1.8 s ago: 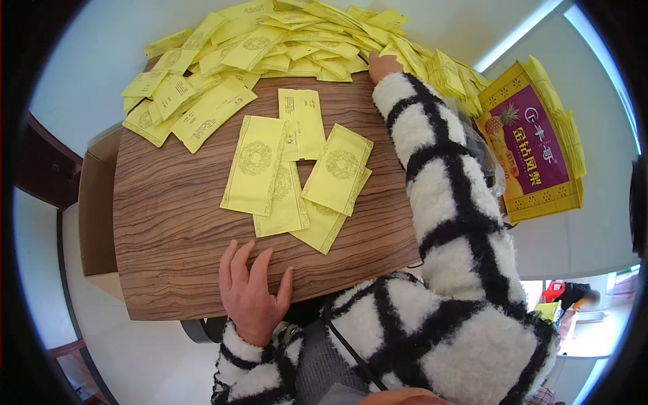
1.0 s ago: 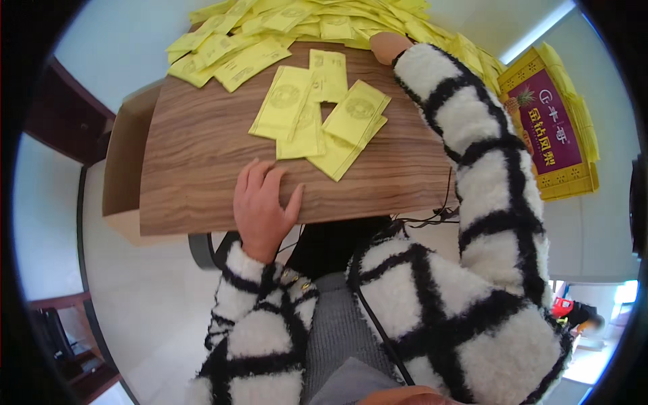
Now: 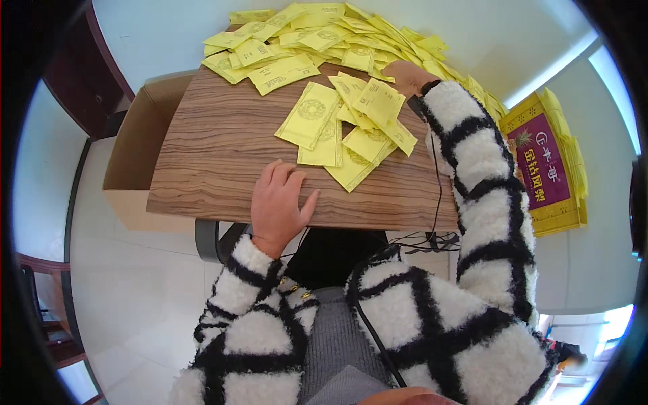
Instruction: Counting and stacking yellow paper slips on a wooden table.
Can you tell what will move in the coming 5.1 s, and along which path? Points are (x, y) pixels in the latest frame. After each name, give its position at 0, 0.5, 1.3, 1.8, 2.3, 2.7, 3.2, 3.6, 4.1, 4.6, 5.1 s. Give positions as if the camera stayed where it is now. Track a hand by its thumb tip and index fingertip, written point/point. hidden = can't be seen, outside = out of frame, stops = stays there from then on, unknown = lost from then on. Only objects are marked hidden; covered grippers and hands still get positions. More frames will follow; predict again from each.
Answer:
yellow paper slip: (309, 114) (309, 114) (309, 114) (309, 114) (309, 114) (309, 114) (309, 114) (313, 136) (316, 130) (320, 133) (329, 138)
yellow paper slip with emblem: (358, 58) (346, 65) (388, 102) stops
left hand: (311, 193)/(301, 177) (308, 196)/(300, 177) (294, 187)/(285, 176) (302, 184)/(293, 173) (300, 185)/(294, 175) (300, 186)/(294, 174) (307, 194)/(299, 176) (309, 173)/(300, 150) (311, 163)/(302, 138) (317, 153)/(308, 127) (326, 154)/(321, 125)
right hand: (386, 84)/(378, 72) (357, 61)/(358, 66) (428, 299)/(409, 281) (483, 382)/(466, 375) (485, 384)/(473, 380) (480, 382)/(472, 377) (461, 363)/(464, 361) (467, 359)/(473, 357) (474, 346)/(479, 344) (487, 348)/(481, 344) (353, 248)/(350, 226)

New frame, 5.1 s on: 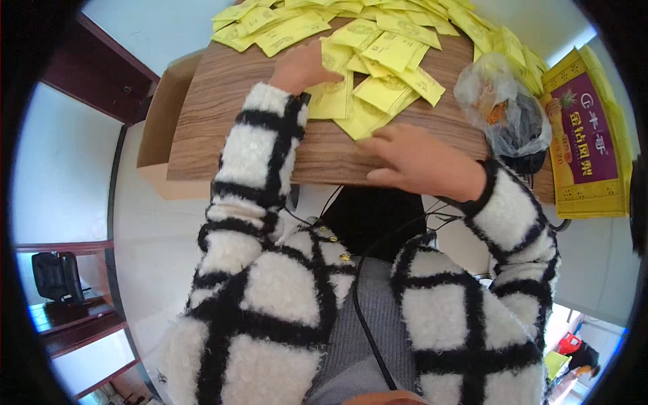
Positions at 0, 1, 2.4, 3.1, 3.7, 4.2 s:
yellow paper slip: (332, 57) (335, 60) (346, 130) stops
yellow paper slip: (329, 98) hidden (335, 78) (343, 78) (341, 71) (314, 74)
left hand: (332, 75)/(320, 46) (326, 52)/(323, 42) (322, 90)/(307, 64) (325, 103)/(315, 88) (330, 70)/(316, 64) (307, 64)/(300, 43)
right hand: (370, 177)/(363, 149) (392, 58)/(390, 63) (376, 97)/(379, 97) (376, 94)/(371, 96) (382, 82)/(363, 78) (393, 72)/(382, 75)

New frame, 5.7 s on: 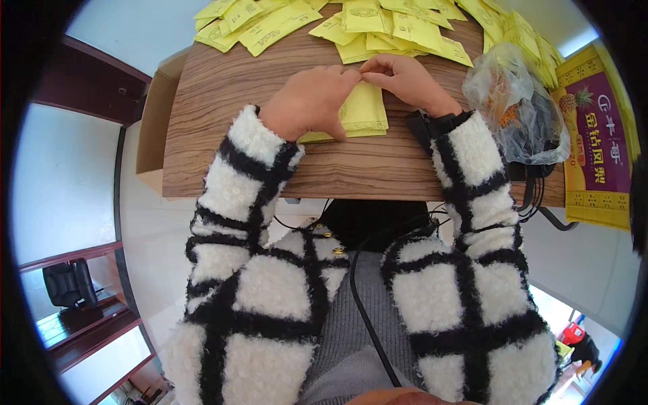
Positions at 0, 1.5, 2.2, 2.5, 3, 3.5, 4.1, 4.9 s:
yellow paper slip: (415, 30) (426, 31) (423, 31) (419, 32) (415, 29) (360, 39) (340, 33) (329, 50)
left hand: (340, 128)/(356, 78) (341, 80)/(344, 55) (336, 97)/(340, 78) (336, 98)/(339, 79) (338, 94)/(339, 76) (350, 68)/(342, 28) (300, 23)/(313, 24) (301, 26)/(295, 9)
right hand: (364, 78)/(364, 73) (434, 33)/(453, 26) (428, 38)/(462, 34) (430, 35)/(452, 37) (421, 37)/(436, 31) (375, 45)/(370, 17) (391, 35)/(387, 31) (358, 67)/(353, 61)

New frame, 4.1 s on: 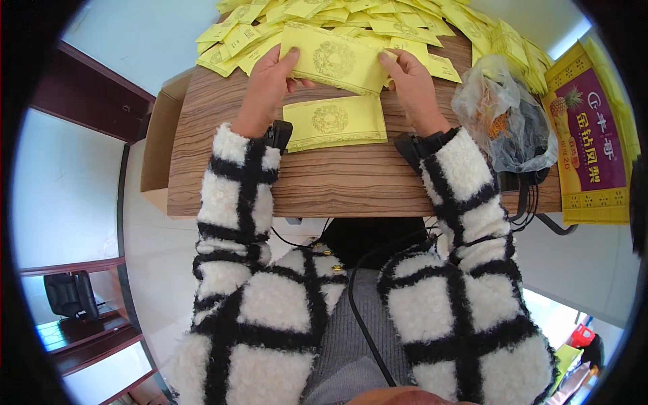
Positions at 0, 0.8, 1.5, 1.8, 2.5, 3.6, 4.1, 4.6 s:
yellow paper slip: (334, 58) (318, 82) (333, 82) (333, 96) (335, 115) (347, 118) stops
yellow paper slip: (409, 49) (409, 49) (409, 49) (409, 49) (409, 49) (412, 52) (414, 50) (360, 49)
left hand: (297, 49)/(309, 49) (297, 52)/(292, 35) (315, 71)/(318, 49) (317, 82)/(324, 66) (333, 118)/(330, 88) (333, 140)/(348, 91) (338, 142)/(349, 90) (346, 94)/(334, 47)
right hand: (383, 56)/(379, 53) (353, 90)/(347, 84) (374, 58)/(368, 58) (374, 60)/(371, 53) (366, 92)/(367, 85) (416, 57)/(442, 53) (420, 56)/(421, 53) (377, 62)/(367, 53)

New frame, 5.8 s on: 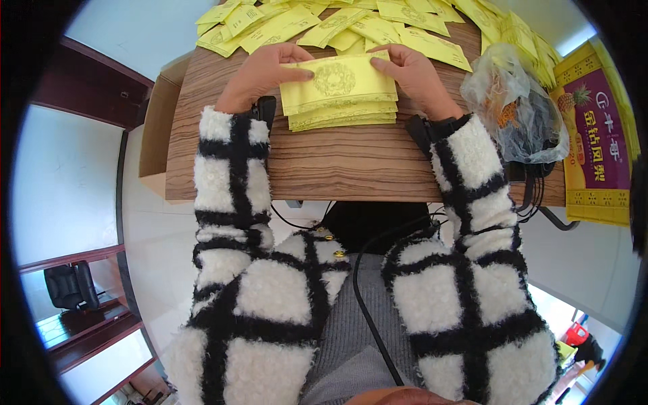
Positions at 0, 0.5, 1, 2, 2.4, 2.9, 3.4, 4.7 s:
yellow paper slip: (433, 47) (433, 47) (444, 41) (447, 39) (418, 10) outside (331, 29) (313, 33)
left hand: (310, 73)/(308, 60) (312, 88)/(308, 79) (304, 62)/(299, 58) (309, 56)/(306, 49) (309, 57)/(303, 42) (301, 33)/(305, 19) (298, 33)/(303, 33) (304, 33)/(303, 20)
right hand: (372, 62)/(370, 58) (375, 56)/(379, 60) (416, 43)/(425, 46) (435, 40)/(433, 40) (428, 28)/(418, 20) (392, 30)/(368, 20) (383, 38)/(380, 36) (366, 55)/(362, 53)

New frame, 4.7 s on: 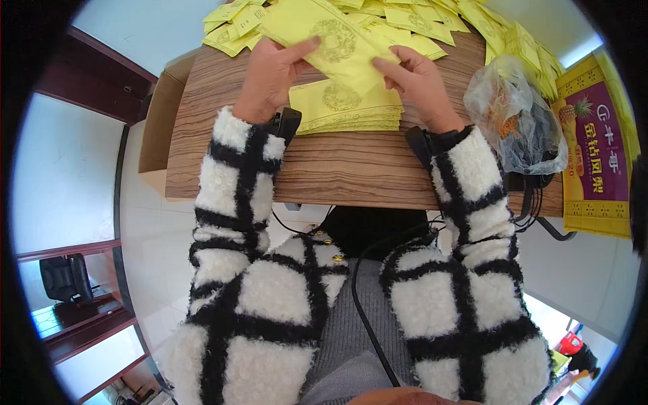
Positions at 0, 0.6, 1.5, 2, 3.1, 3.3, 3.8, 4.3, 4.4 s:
yellow paper slip: (332, 43) (348, 80) (348, 96) stops
yellow paper slip: hidden hidden (389, 41) (398, 38) (294, 11) (315, 19) (338, 35) (340, 59) (344, 67)
left hand: (317, 39)/(316, 25) (308, 65)/(313, 59) (309, 73)/(307, 71) (308, 63)/(308, 58) (284, 25)/(286, 21) (297, 30)/(301, 23) (323, 49)/(323, 36) (302, 38)/(304, 30) (307, 52)/(311, 41)
right hand: (376, 64)/(372, 61) (381, 64)/(383, 54) (418, 46)/(413, 50) (410, 47)/(399, 47) (402, 44)/(388, 31) (392, 48)/(376, 44) (361, 80)/(364, 80) (392, 52)/(389, 50) (392, 53)/(390, 51)

